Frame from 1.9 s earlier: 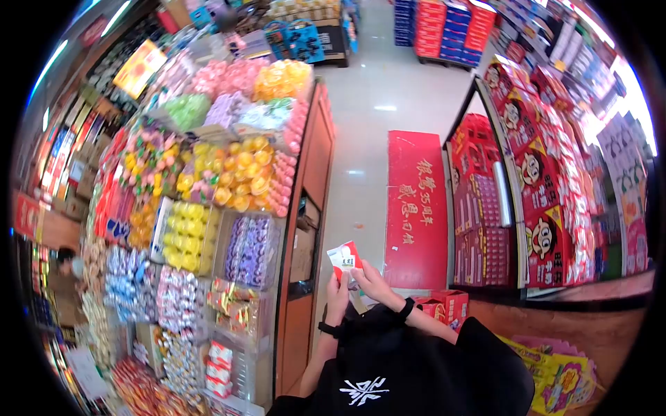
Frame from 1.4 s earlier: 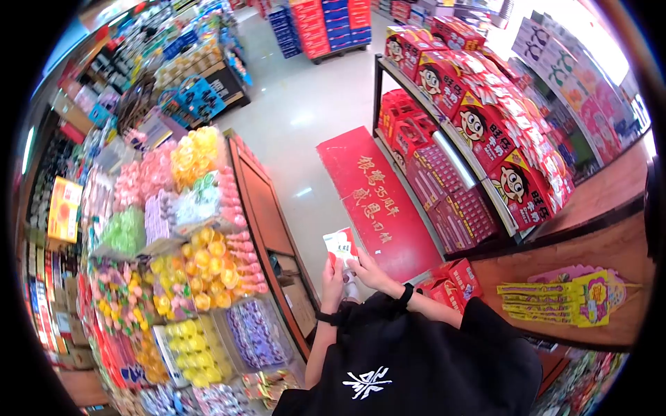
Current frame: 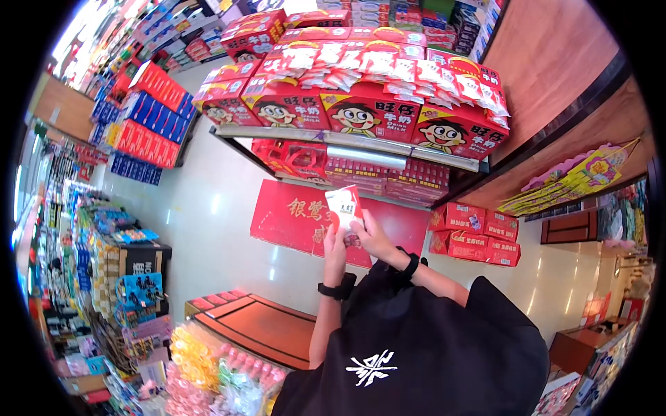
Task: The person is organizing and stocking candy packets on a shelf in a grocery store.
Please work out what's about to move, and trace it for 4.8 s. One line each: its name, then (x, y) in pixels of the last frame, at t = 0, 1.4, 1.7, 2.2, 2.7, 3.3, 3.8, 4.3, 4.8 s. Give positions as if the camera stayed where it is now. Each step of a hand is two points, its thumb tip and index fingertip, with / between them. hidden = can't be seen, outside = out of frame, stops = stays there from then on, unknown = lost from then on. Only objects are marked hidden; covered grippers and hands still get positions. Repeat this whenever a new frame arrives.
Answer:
red and white candy packet: (344, 208) (408, 63) (410, 61) (410, 60) (413, 59) (413, 59) hidden hidden hidden
left hand: (341, 225)/(346, 220) (398, 60)/(405, 68) (400, 58)/(407, 68) (401, 59)/(410, 72) (387, 93)/(390, 105) (399, 141)/(397, 151) (449, 214)/(442, 222) (472, 312)/(465, 314) (478, 332)/(472, 333)
right hand: (352, 221)/(353, 218) (414, 59)/(421, 58) (417, 56)/(426, 54) (417, 53)/(425, 54) (416, 75)/(425, 75) (400, 151)/(400, 151) (445, 226)/(445, 223) (470, 323)/(469, 319) (469, 342)/(470, 339)

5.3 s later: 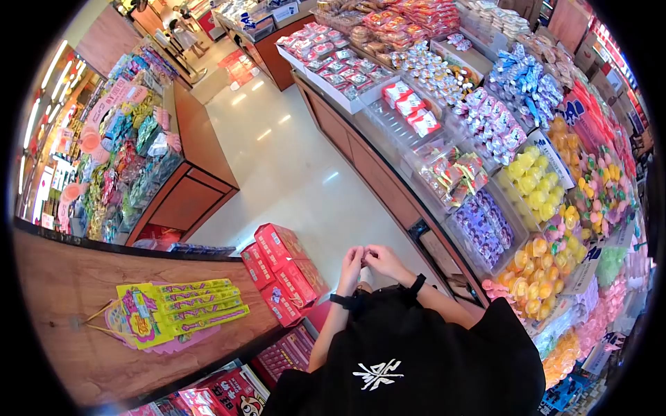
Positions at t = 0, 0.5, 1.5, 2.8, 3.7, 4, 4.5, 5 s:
red and white candy packet: (424, 123) (424, 123) (424, 123) (427, 104) (350, 108) (321, 142) (303, 241) (316, 346)
left hand: (359, 245)/(364, 247) (340, 199)/(347, 203) (410, 92)/(412, 98) (423, 90)/(426, 96) (339, 100)/(346, 102) (309, 143)/(316, 141) (298, 253)/(303, 247) (322, 357)/(320, 351)
right hand: (366, 252)/(363, 249) (347, 204)/(345, 204) (417, 99)/(415, 100) (424, 96)/(437, 98) (348, 98)/(350, 100) (320, 138)/(320, 138) (304, 244)/(299, 243) (323, 352)/(317, 350)

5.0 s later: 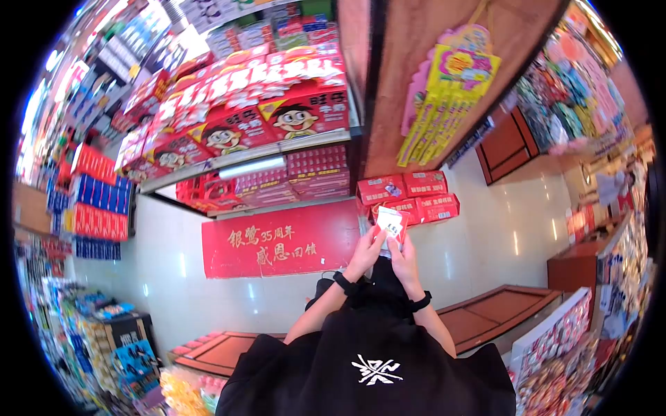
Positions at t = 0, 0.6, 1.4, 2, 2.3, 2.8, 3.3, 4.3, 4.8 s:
red and white candy packet: (391, 225) (312, 189) (242, 146) (224, 99) (224, 100) (229, 99) (238, 91) (238, 91) hidden
left hand: (384, 231)/(386, 229) (296, 194)/(300, 189) (223, 146)/(230, 143) (194, 101)/(204, 107) (193, 100)/(203, 105) (192, 99)/(203, 104) (190, 102)/(200, 109) (234, 142)/(237, 152) (301, 175)/(298, 187)
right hand: (391, 236)/(391, 228) (302, 188)/(302, 183) (226, 138)/(227, 134) (202, 96)/(208, 86) (202, 92)/(209, 82) (202, 91)/(209, 84) (199, 91)/(208, 84) (235, 151)/(236, 148) (292, 194)/(290, 191)

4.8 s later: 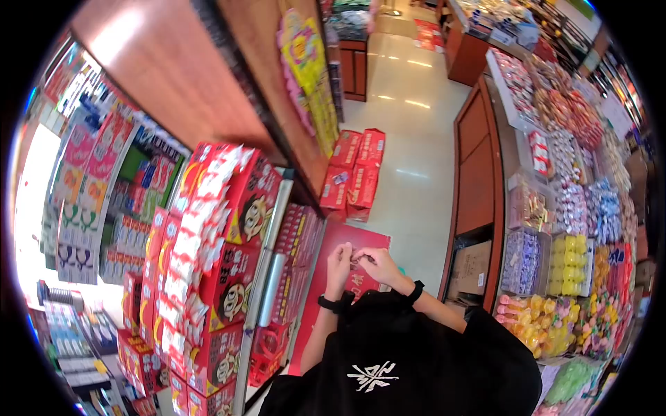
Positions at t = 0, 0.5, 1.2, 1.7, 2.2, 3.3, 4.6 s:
left hand: (344, 239)/(352, 247) (444, 214)/(442, 219) (480, 185)/(477, 191) (480, 145)/(478, 151) (490, 143)/(487, 148) (543, 126)/(541, 131) (549, 143)/(542, 145)
right hand: (359, 255)/(355, 256) (453, 218)/(448, 218) (480, 195)/(476, 194) (483, 150)/(479, 149) (492, 150)/(490, 148) (545, 128)/(542, 126) (550, 138)/(550, 144)

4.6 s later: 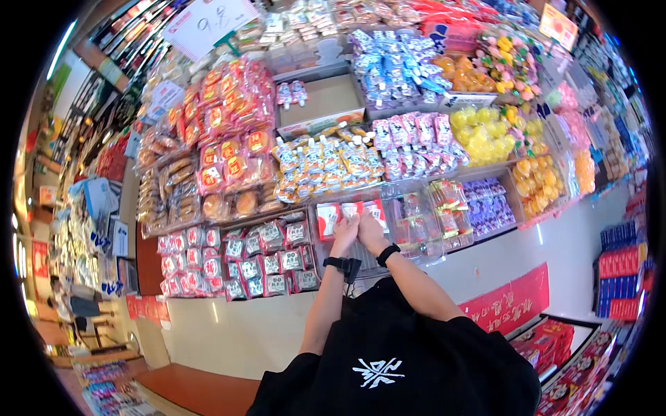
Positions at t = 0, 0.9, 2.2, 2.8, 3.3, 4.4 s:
red and white candy packet: (352, 215) (393, 227) (517, 308) (547, 308) (567, 294) (584, 344)
left hand: (359, 214)/(351, 217) (391, 234)/(391, 234) (521, 302)/(514, 304) (553, 300)/(548, 304) (571, 287)/(566, 291) (587, 339)/(584, 340)
right hand: (356, 217)/(364, 213) (404, 243)/(409, 245) (523, 318)/(526, 311) (549, 312)/(549, 310) (572, 302)/(567, 300) (584, 343)/(583, 343)

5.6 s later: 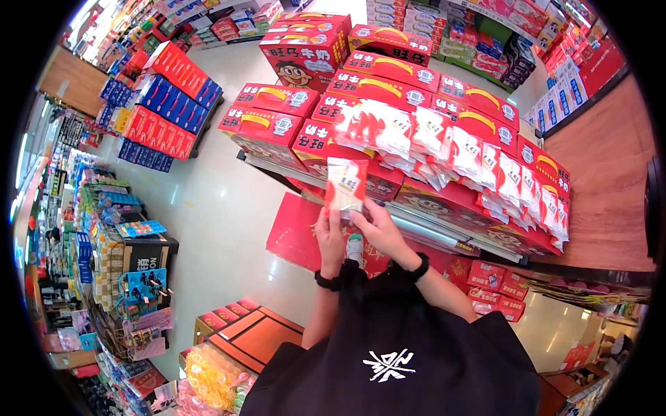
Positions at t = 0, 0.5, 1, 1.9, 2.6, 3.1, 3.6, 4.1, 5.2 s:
red and white candy packet: (346, 187) (307, 137) (314, 121) (337, 106) hidden hidden hidden hidden hidden
left hand: (335, 206)/(342, 200) (295, 151)/(305, 153) (299, 134)/(307, 149) (429, 239)/(428, 243) (478, 336)/(475, 338) (482, 371)/(479, 371) (503, 381)/(499, 380) (520, 378)/(516, 376) outside/(496, 415)
right hand: (353, 212)/(349, 200) (313, 156)/(309, 160) (317, 145)/(311, 156) (434, 257)/(432, 252) (476, 350)/(476, 345) (475, 374)/(476, 369) (495, 385)/(496, 381) (514, 384)/(516, 380) outside

